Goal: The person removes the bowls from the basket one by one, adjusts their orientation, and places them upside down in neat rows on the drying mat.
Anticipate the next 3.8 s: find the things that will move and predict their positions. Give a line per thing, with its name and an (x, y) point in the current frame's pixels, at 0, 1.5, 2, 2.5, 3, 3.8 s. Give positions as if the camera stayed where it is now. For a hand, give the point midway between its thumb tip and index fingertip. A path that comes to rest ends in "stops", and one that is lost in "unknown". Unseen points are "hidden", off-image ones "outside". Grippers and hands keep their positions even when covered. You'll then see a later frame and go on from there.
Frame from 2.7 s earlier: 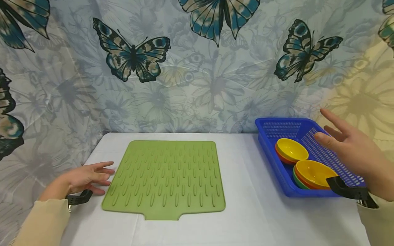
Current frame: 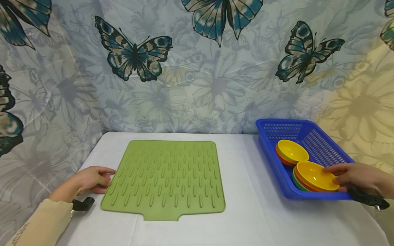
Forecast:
yellow plastic bowl: (318, 176) (325, 160) (299, 146) (261, 146) (225, 149) (208, 151)
left hand: (117, 179) (117, 180) (117, 180) (117, 179) (117, 179) (160, 147)
right hand: (335, 179) (340, 164) (312, 146) (277, 144) (243, 147) (226, 148)

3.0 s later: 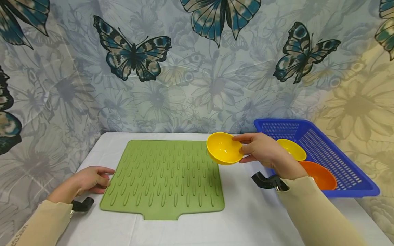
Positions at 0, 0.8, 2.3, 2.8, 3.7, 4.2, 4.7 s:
yellow plastic bowl: (225, 148) (207, 151) (198, 152) (196, 153) (202, 161) (202, 163) (200, 157)
left hand: (116, 179) (159, 146) (190, 146) (193, 150) (199, 174) (201, 176) (192, 146)
right hand: (242, 146) (225, 148) (215, 143) (224, 140) (213, 151) (211, 156) (213, 150)

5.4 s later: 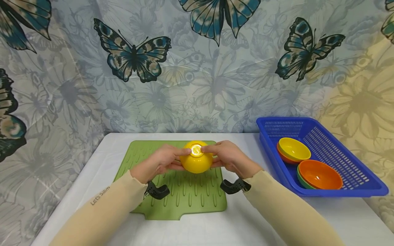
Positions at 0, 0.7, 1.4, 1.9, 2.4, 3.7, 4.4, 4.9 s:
yellow plastic bowl: (196, 157) (168, 140) (147, 141) (144, 143) (142, 144) (141, 147) stops
left hand: (195, 153) (165, 133) (143, 135) (141, 137) (139, 139) (137, 142) (141, 140) (141, 143)
right hand: (208, 150) (180, 133) (157, 134) (156, 136) (154, 140) (157, 143) (167, 134) (195, 120)

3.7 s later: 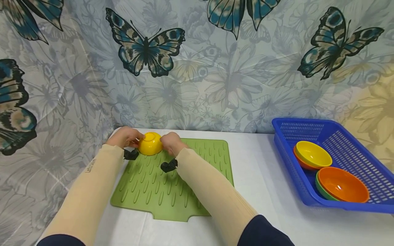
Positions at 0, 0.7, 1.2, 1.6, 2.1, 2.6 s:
right hand: (167, 140) (177, 131) (208, 119) (247, 117) (312, 135) (361, 149)

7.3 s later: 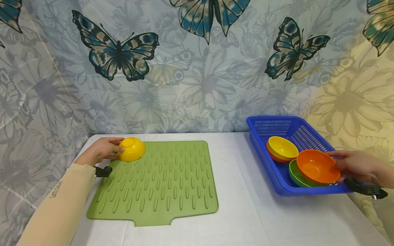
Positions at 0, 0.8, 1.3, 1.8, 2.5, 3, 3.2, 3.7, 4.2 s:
orange plastic bowl: (318, 167) (319, 156) (305, 150) (284, 146) (257, 150) (237, 154) (228, 155) (219, 158) (217, 160)
right hand: (335, 163) (337, 156) (324, 149) (303, 145) (273, 147) (254, 149) (246, 150) (236, 153) (235, 154)

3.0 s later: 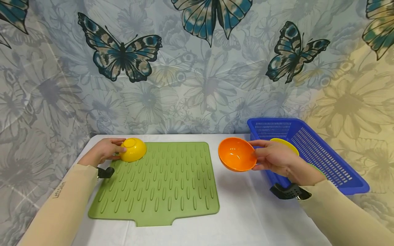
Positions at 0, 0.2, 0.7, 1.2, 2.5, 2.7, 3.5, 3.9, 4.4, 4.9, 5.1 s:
orange plastic bowl: (238, 154) (230, 155) (220, 159) (219, 161) (203, 168) (202, 167) (198, 166) (200, 169) (204, 168) (206, 175) (207, 176)
left hand: (130, 145) (130, 145) (130, 144) (133, 149) (192, 161) (192, 161) (192, 160) (198, 165) (206, 179) (206, 188) (206, 189)
right hand: (254, 150) (247, 151) (237, 154) (236, 155) (219, 161) (219, 161) (231, 156) (229, 157) (226, 157) (220, 164) (217, 166)

